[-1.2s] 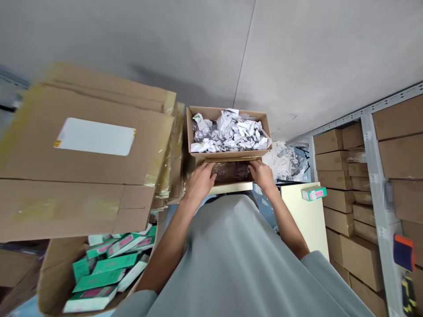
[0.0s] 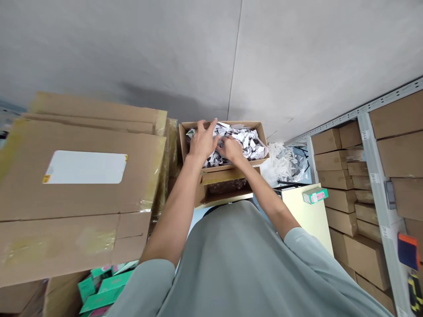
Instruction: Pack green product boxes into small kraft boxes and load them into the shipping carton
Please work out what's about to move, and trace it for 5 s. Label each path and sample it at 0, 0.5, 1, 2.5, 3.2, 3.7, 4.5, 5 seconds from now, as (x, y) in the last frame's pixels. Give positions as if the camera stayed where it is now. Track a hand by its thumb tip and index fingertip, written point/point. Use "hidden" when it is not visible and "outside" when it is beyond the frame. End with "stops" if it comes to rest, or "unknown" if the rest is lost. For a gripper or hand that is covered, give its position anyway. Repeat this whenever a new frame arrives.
small kraft box: (225, 188) (225, 188) (225, 188) (230, 186) (249, 191) (293, 222) (314, 236) (324, 238)
large clear bubble wrap piece: (226, 188) (226, 188) (226, 188) (226, 188) (258, 195) (307, 230) (330, 246) (340, 244)
small clear bubble wrap piece: hidden (213, 138) (223, 145) (230, 188) (248, 192) (298, 221) (327, 238) hidden
left hand: (219, 137)/(215, 120) (209, 139)/(211, 134) (200, 138)/(201, 129) (222, 192)/(222, 184) (224, 194)/(229, 180) (286, 208)/(294, 203) (320, 226)/(326, 222) (322, 210)/(323, 197)
right hand: (216, 144)/(220, 142) (212, 146)/(213, 145) (230, 150)/(230, 151) (246, 189)/(246, 182) (277, 198)/(276, 206) (318, 249)/(309, 257) (331, 265)/(325, 261) (350, 258)/(350, 255)

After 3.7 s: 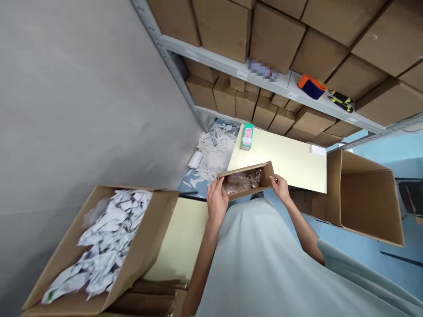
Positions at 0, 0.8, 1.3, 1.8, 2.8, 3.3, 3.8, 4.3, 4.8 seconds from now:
small kraft box: (245, 180) (278, 156) (279, 151) (280, 153) (280, 153) (280, 153) (284, 152) (278, 156) (213, 200)
green product box: (247, 137) (247, 137) (247, 137) (247, 131) (285, 155) (281, 155) (282, 155) (278, 159) (215, 201)
large clear bubble wrap piece: (243, 182) (286, 150) (282, 145) (280, 143) hidden hidden hidden hidden hidden
small clear bubble wrap piece: (237, 182) (279, 149) hidden hidden hidden hidden hidden hidden hidden
left hand: (221, 189)/(224, 176) (267, 150)/(269, 141) (257, 140)/(247, 131) (252, 138)/(247, 135) (270, 155)/(279, 148) (268, 157)/(275, 148) (267, 151)/(266, 142) (256, 162)/(257, 147) (199, 223)/(185, 205)
right hand: (270, 174)/(274, 183) (299, 157)/(297, 158) (297, 142)/(297, 138) (285, 129)/(282, 126) (295, 162)/(293, 152) (292, 159)/(289, 150) (300, 158)/(298, 153) (296, 160)/(291, 152) (238, 180)/(225, 170)

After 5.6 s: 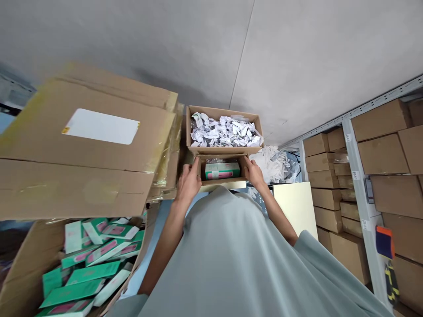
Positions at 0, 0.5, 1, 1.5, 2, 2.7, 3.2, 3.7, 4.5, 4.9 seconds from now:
small kraft box: (222, 169) (224, 165) (224, 165) (224, 165) (224, 165) (224, 165) (224, 165) (224, 165) (232, 177) (276, 198)
green product box: (222, 170) (224, 166) (224, 166) (224, 166) (224, 166) (224, 166) (224, 166) (224, 166) (233, 179) (272, 200)
crumpled white paper wad: hidden (249, 132) (242, 128) (241, 165) (235, 164) (233, 158) (233, 158) (233, 158) (241, 175) (276, 198)
crumpled white paper wad: hidden hidden hidden hidden hidden (229, 137) (231, 143) (220, 161) (227, 173) (268, 190)
left hand: (199, 176)/(198, 157) (211, 153)/(214, 151) (212, 158)/(215, 156) (213, 158)/(213, 157) (213, 153)/(213, 154) (213, 152)/(212, 154) (213, 153)/(213, 154) (205, 155)/(207, 154) (203, 182)/(205, 182) (251, 185)/(253, 186)
right hand: (248, 168)/(245, 157) (245, 134)/(246, 129) (241, 133)/(243, 122) (244, 171)/(242, 157) (238, 169)/(239, 155) (227, 144)/(228, 139) (235, 148)/(234, 150) (234, 167)/(233, 164) (257, 186)/(254, 190) (287, 218)/(282, 223)

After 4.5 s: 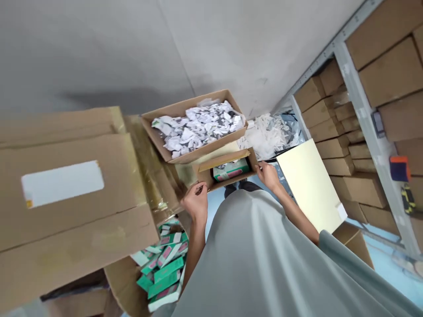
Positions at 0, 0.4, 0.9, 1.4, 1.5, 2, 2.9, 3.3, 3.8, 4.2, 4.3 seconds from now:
small kraft box: (228, 169) (283, 172) (337, 189) (347, 197) (348, 197) (354, 194) (348, 190) (371, 180) stops
green product box: (231, 170) (277, 174) (322, 188) (325, 193) (326, 193) (325, 190) hidden hidden hidden hidden hidden
crumpled white paper wad: (237, 161) (281, 169) (323, 186) (328, 193) (328, 193) (329, 191) hidden hidden hidden hidden hidden
crumpled white paper wad: (222, 166) (270, 166) (319, 176) (327, 183) (327, 184) (328, 181) hidden hidden hidden hidden hidden
orange and blue tape dispenser: (399, 168) (399, 168) (399, 168) (399, 168) (399, 168) (399, 168) (399, 168) (399, 168) (389, 161) (386, 175) (382, 179)
left hand: (203, 184)/(205, 183) (252, 168)/(254, 168) (308, 171)/(307, 171) (320, 176)/(318, 177) (319, 177)/(318, 177) (318, 181)/(316, 181) (317, 176)/(315, 174) (330, 172)/(331, 172) (382, 172)/(386, 173) (374, 175)/(373, 174) (371, 179)/(367, 179)
right hand: (257, 166)/(257, 171) (297, 183)/(294, 189) (332, 203)/(327, 206) (333, 207)/(329, 206) (334, 204)/(337, 202) (342, 192)/(341, 190) (326, 200)/(325, 196) (355, 185)/(356, 183) (383, 168)/(389, 165) (379, 176)/(373, 175) (372, 181)/(365, 178)

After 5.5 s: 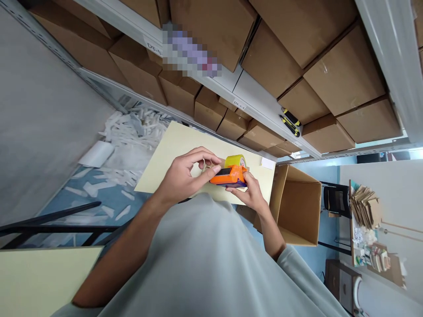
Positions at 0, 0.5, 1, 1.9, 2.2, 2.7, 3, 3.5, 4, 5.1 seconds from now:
orange and blue tape dispenser: (230, 173) (227, 186) (240, 176) (238, 173) (239, 175) (240, 176) (241, 173) (270, 183) (262, 185) (258, 187)
left hand: (221, 167)/(220, 164) (212, 172)/(210, 175) (194, 167)/(193, 168) (205, 166)/(202, 168) (205, 168)/(201, 167) (210, 166)/(206, 168) (209, 166)/(205, 166) (209, 167)/(206, 166) (207, 167)/(205, 167) (216, 167)/(212, 164)
right hand: (222, 190)/(234, 182) (226, 199)/(233, 193) (240, 186)/(245, 182) (241, 182)/(242, 179) (240, 184)/(243, 180) (242, 184)/(243, 180) (240, 182)/(242, 179) (272, 189)/(272, 189) (264, 191)/(265, 188) (255, 190)/(256, 189)

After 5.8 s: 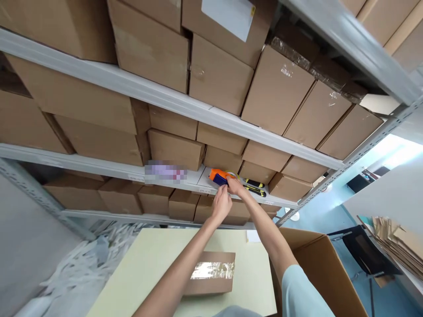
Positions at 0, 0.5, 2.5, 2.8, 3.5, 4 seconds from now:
small kraft box: (209, 272) (209, 272) (209, 247) (194, 258) (172, 258) (172, 258)
orange and blue tape dispenser: (221, 178) (223, 181) (223, 181) (223, 181) (223, 179) (204, 239)
left hand: (228, 196)/(230, 184) (186, 248)/(193, 244) (188, 264)/(185, 254) (169, 277)/(171, 260) (186, 242)/(194, 230) (194, 259)/(198, 252)
right hand: (226, 187)/(225, 182) (235, 209)/(238, 199) (223, 273)/(224, 266) (203, 285)/(211, 270) (221, 185)/(228, 181) (200, 253)/(200, 249)

